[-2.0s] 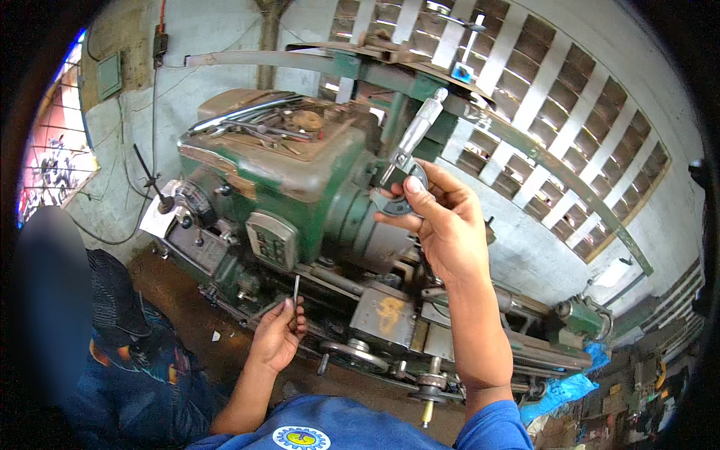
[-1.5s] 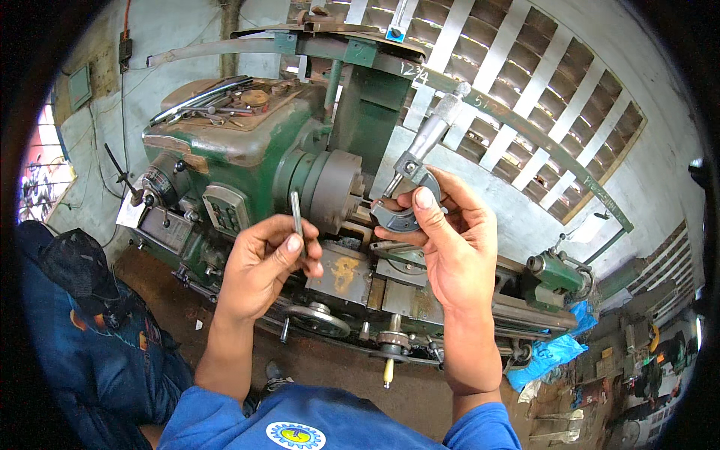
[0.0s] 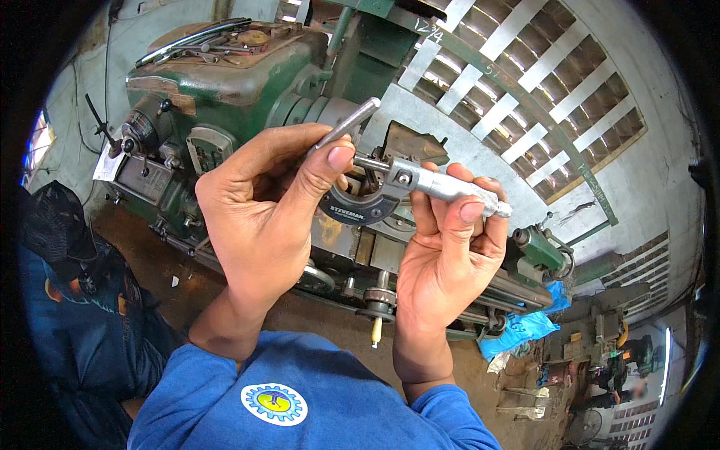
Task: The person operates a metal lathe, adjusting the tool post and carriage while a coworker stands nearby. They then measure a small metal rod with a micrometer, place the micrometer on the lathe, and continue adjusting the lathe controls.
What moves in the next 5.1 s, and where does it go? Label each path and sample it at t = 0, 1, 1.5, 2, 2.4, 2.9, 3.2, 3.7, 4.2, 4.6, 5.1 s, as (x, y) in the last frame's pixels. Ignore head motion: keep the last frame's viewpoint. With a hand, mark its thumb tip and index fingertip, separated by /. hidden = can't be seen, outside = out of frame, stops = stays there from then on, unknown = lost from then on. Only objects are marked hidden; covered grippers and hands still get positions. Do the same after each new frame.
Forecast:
micrometer: (403, 177) (369, 161) (357, 156) (344, 170) (319, 229) (289, 300) (294, 298) (286, 281) (291, 274) (295, 271) (297, 265)
small metal rod: (345, 126) (319, 113) (316, 108) (425, 123) (491, 142) (421, 198) (388, 225) (350, 255) (311, 243) (310, 242) (310, 237)
left hand: (345, 151)/(336, 133) (321, 136)/(310, 121) (313, 131)/(304, 115) (334, 171)/(325, 160) (303, 202)/(277, 147) (289, 267)/(284, 239) (276, 258)/(284, 260) (265, 252)/(276, 253) (271, 242)/(281, 244) (278, 239)/(285, 242) (279, 232)/(286, 235)
right hand: (475, 206)/(478, 172) (390, 176)/(404, 150) (386, 167)/(392, 146) (353, 171)/(369, 138) (507, 146)/(520, 120) (308, 284)/(275, 291) (286, 286)/(269, 289) (351, 255)/(344, 228) (320, 246)/(313, 235) (315, 249)/(314, 237) (313, 243)/(313, 232)

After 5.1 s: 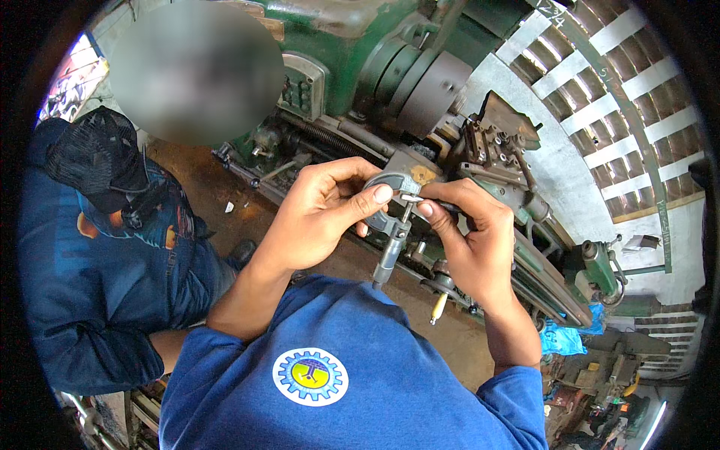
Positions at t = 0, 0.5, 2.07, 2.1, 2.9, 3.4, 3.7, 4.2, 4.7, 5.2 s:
micrometer: (401, 229) (398, 228) (380, 227) (380, 226) (388, 220) (388, 225) (385, 226) (381, 219) (387, 219) (389, 221)
small metal rod: (421, 200) (419, 196) (413, 198) (413, 196) (426, 192) (422, 194) (416, 195) (411, 187) (419, 185) (422, 190)
left hand: (390, 188)/(393, 192) (388, 186)/(391, 190) (369, 184)/(377, 183) (367, 183)/(375, 181) (372, 174)/(382, 175) (374, 176)/(383, 178) (370, 179)/(380, 180) (366, 173)/(376, 167) (372, 168)/(382, 163) (374, 170)/(386, 170)
right hand: (423, 209)/(425, 195) (422, 206)/(429, 194) (414, 211)/(429, 192) (417, 212)/(433, 192) (439, 207)/(445, 192) (433, 210)/(440, 195) (427, 211)/(434, 196) (424, 206)/(433, 191) (430, 204)/(440, 190) (434, 210)/(444, 194)

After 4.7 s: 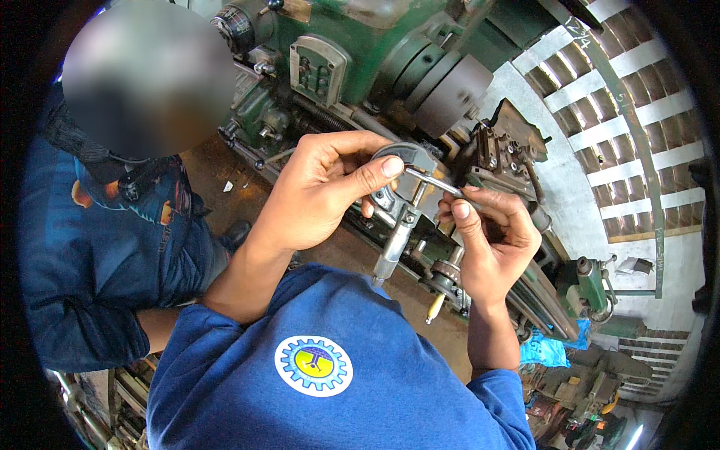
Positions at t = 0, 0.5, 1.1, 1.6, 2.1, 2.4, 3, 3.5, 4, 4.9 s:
micrometer: (408, 216) (410, 219) (407, 223) (403, 224) (406, 214) (415, 215) (398, 223) (400, 231) (396, 234) (388, 245)
small metal rod: (441, 186) (443, 191) (440, 194) (438, 193) (438, 187) (443, 188) (426, 190) (424, 197) (418, 198) (404, 209)
left hand: (400, 163)/(407, 159) (404, 165)/(411, 166) (401, 170)/(408, 169) (396, 171)/(405, 161) (406, 172)/(410, 176) (408, 173)/(415, 172) (383, 170)/(395, 160) (384, 175)/(395, 163) (370, 160)/(395, 159) (364, 170)/(391, 173)
right hand: (450, 206)/(461, 193) (454, 212)/(464, 198) (451, 216)/(462, 206) (448, 216)/(460, 203) (459, 206)/(465, 204) (458, 207)/(463, 194) (440, 209)/(445, 196) (438, 214)/(443, 200) (432, 218)/(440, 202) (421, 231)/(431, 220)

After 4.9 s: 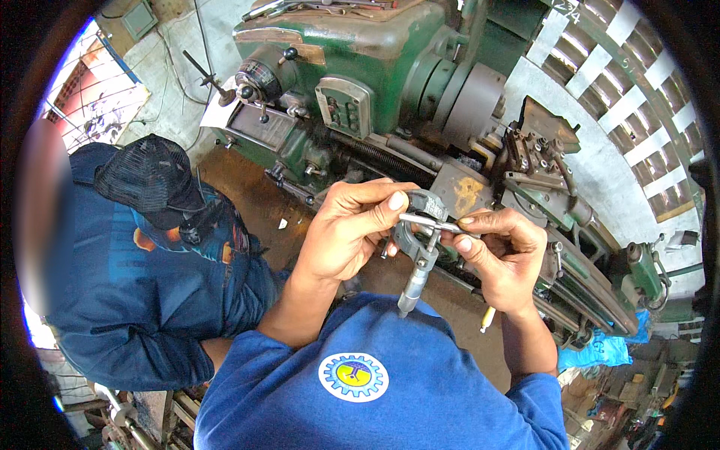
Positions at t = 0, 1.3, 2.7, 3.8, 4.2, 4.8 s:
micrometer: (424, 258) (437, 262) (431, 259) (424, 255) (427, 246) (421, 220)
small metal rod: (434, 224) (439, 227) (435, 225) (463, 230) (467, 222) (486, 215)
left hand: (392, 195)/(419, 193) (411, 197)/(433, 197) (404, 194)/(427, 195) (395, 190)/(420, 188) (403, 186)/(421, 180) (396, 166)/(411, 159)
right hand: (451, 241)/(460, 230) (455, 246)/(466, 233) (450, 246)/(461, 229) (472, 249)/(484, 237) (476, 242)/(489, 233) (497, 233)/(506, 225)

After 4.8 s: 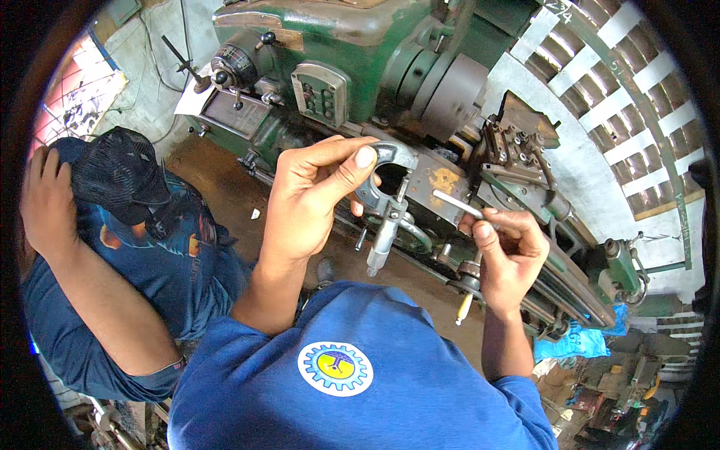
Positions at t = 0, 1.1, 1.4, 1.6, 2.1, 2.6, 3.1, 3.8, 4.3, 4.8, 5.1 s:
micrometer: (395, 210) (407, 231) (407, 231) (406, 232) (407, 231) (409, 233) (407, 235) (406, 231) (400, 225) (331, 159) (307, 115)
small metal rod: (464, 206) (465, 207) (466, 208) (467, 209) (466, 209) (467, 208) (466, 210) (465, 207) (447, 217) (438, 174) (381, 18)
left hand: (370, 153)/(386, 146) (383, 165)/(404, 160) (384, 167)/(403, 162) (385, 165)/(403, 160) (386, 163)/(406, 159) (393, 166)/(409, 161) (388, 169)/(405, 159) (386, 164)/(403, 157) (396, 181)/(405, 176) (304, 121)/(320, 117) (271, 86)/(289, 82)
right hand: (475, 225)/(484, 217) (475, 228)/(489, 219) (476, 229)/(490, 220) (475, 229)/(489, 220) (477, 231)/(491, 219) (475, 229)/(491, 219) (475, 232)/(490, 223) (476, 230)/(491, 219) (458, 233)/(467, 227) (446, 188)/(450, 187) (386, 24)/(392, 23)

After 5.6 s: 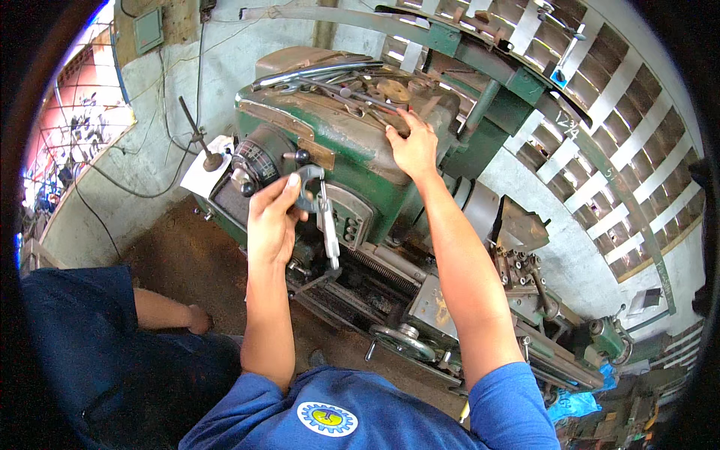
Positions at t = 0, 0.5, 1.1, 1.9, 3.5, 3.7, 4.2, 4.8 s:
micrometer: (323, 206) (368, 53) (384, 87) hidden hidden hidden hidden hidden
small metal rod: (399, 138) (383, 124) (383, 124) hidden hidden hidden hidden hidden
left hand: (291, 176)/(306, 175) (377, 38)/(374, 29) (400, 73)/(401, 76) (415, 121)/(416, 115) (350, 396)/(346, 391) (320, 398)/(318, 399) (333, 403)/(333, 407) (215, 352)/(216, 346)
right hand: (389, 130)/(402, 111) (390, 133)/(398, 129) (392, 136)/(398, 130) (402, 128)/(411, 121) (392, 113)/(395, 107) (388, 113)/(392, 107) (382, 115)/(386, 112) (381, 110)/(378, 103)

